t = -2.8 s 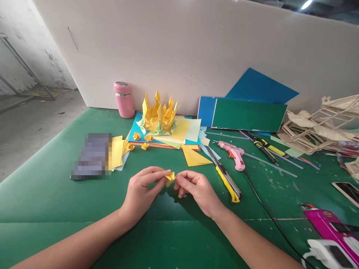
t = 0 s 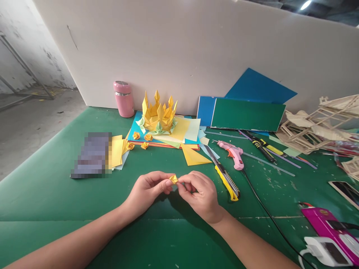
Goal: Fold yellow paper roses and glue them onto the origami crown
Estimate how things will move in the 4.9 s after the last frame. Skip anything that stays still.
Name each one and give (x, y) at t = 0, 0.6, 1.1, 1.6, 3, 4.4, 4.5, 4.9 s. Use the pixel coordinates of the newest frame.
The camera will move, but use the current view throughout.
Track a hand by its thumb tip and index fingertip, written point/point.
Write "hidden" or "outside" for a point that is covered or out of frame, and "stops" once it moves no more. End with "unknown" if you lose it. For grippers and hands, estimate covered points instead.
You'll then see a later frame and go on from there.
small yellow paper rose: (174, 179) (171, 190) (173, 184) (175, 184) (148, 151) (146, 156) stops
yellow origami paper sheet: (194, 156) (194, 156) (194, 156) (194, 156) (192, 155) (167, 182) (168, 184) (166, 185)
left hand: (174, 180)/(175, 182) (175, 179)/(171, 191) (173, 184)/(175, 195) (177, 183)/(175, 182) (151, 156)/(149, 146) (168, 170)/(168, 173) (169, 170)/(167, 175) (167, 170)/(167, 176)
right hand: (179, 180)/(178, 189) (176, 186)/(176, 198) (180, 181)/(179, 191) (178, 183)/(178, 192) (195, 163)/(192, 151) (185, 179)/(180, 161) (188, 181)/(172, 171) (178, 184)/(166, 187)

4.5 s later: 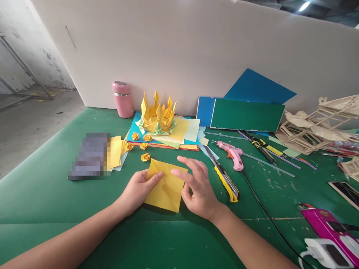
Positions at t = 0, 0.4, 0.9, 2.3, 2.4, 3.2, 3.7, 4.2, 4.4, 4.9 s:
yellow origami paper sheet: (166, 185) (165, 187) (167, 185) (170, 185) (170, 185) (168, 184) (173, 186) (168, 183) (162, 178) (166, 191)
left hand: (167, 171)/(166, 177) (165, 171)/(165, 177) (165, 178)/(170, 197) (168, 177)/(168, 183) (168, 177)/(168, 183) (165, 174)/(161, 183) (159, 176)/(159, 182) (155, 172)/(155, 179) (149, 170)/(148, 178) (161, 181)/(161, 185)
right hand: (187, 182)/(170, 172) (177, 186)/(165, 188) (171, 186)/(177, 190) (169, 185)/(163, 181) (169, 185)/(164, 182) (165, 188)/(164, 187) (161, 194)/(162, 195) (181, 177)/(188, 201) (202, 165)/(205, 185) (169, 188)/(172, 194)

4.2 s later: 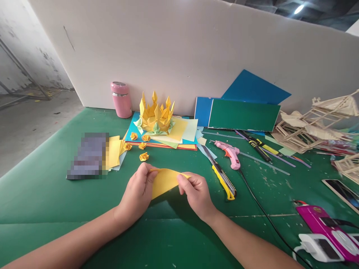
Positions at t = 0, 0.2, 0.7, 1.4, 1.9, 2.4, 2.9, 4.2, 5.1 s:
yellow origami paper sheet: (166, 181) (160, 177) (165, 190) (169, 169) (179, 160) (168, 177) (172, 179) (171, 172) (167, 182)
left hand: (153, 171)/(153, 178) (148, 169)/(147, 176) (159, 180)/(159, 183) (160, 173)/(154, 168) (152, 161)/(146, 158) (154, 160)/(157, 163) (166, 181)/(162, 170) (160, 174)/(162, 172) (164, 179)/(164, 180)
right hand: (178, 175)/(186, 198) (199, 164)/(203, 184) (168, 186)/(171, 192) (180, 170)/(179, 176) (188, 164)/(185, 168) (176, 181)/(172, 166) (182, 174)/(176, 172) (183, 169)/(187, 168) (172, 180)/(170, 176)

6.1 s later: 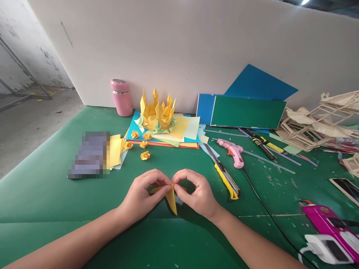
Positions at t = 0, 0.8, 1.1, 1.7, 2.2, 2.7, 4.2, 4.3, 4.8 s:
yellow origami paper sheet: (171, 195) (171, 201) (174, 197) (170, 194) (174, 195) (169, 185) (170, 183) (170, 183) (168, 180)
left hand: (169, 185)/(169, 189) (169, 188)/(169, 193) (170, 186)/(169, 190) (169, 184)/(168, 186) (169, 188)/(169, 190) (171, 183)/(167, 186) (171, 179)/(172, 175) (171, 178)/(173, 175) (169, 175)/(170, 172)
right hand: (176, 185)/(175, 188) (175, 189)/(177, 197) (176, 186)/(176, 193) (173, 185)/(173, 188) (174, 183)/(176, 188) (173, 180)/(172, 183) (178, 173)/(172, 169) (179, 172)/(175, 170) (179, 174)/(177, 173)

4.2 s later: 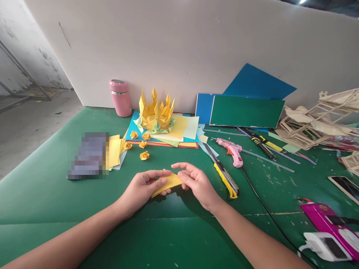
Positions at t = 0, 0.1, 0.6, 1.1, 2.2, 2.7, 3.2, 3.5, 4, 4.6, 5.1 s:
yellow origami paper sheet: (169, 182) (169, 183) (167, 180) (170, 180) (169, 179) (169, 176) (170, 180) (167, 182) (165, 187) (163, 189) (163, 190)
left hand: (170, 179)/(172, 175) (170, 178)/(172, 174) (168, 175)/(169, 172) (169, 178)/(170, 175) (169, 179)/(169, 172) (170, 177)/(168, 172) (170, 178)/(170, 178) (171, 176)/(166, 167) (171, 175)/(170, 180) (171, 175)/(167, 183) (170, 176)/(166, 184)
right hand: (177, 173)/(171, 169) (178, 171)/(174, 170) (178, 174)/(176, 172) (174, 181)/(175, 173) (177, 176)/(175, 172) (178, 177)/(176, 172) (176, 178)/(176, 177) (178, 179)/(176, 177) (179, 179)/(173, 180) (176, 180)/(172, 184) (174, 180)/(170, 183)

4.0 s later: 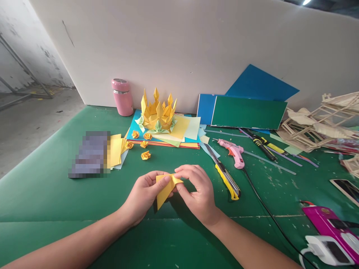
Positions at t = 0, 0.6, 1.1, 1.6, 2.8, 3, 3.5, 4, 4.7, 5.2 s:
left hand: (173, 175)/(172, 180) (173, 175)/(169, 183) (173, 176)/(168, 185) (173, 177)/(170, 187) (172, 177)/(170, 187) (173, 177)/(170, 188) (172, 175)/(175, 181) (175, 183)/(176, 180) (174, 183)/(169, 173) (173, 185)/(170, 173)
right hand: (181, 180)/(175, 181) (178, 180)/(174, 184) (176, 180)/(172, 183) (176, 180)/(173, 184) (173, 183)/(171, 184) (173, 181)/(173, 185) (176, 180)/(170, 178) (179, 179)/(171, 178) (177, 184)/(166, 180) (178, 184)/(166, 181)

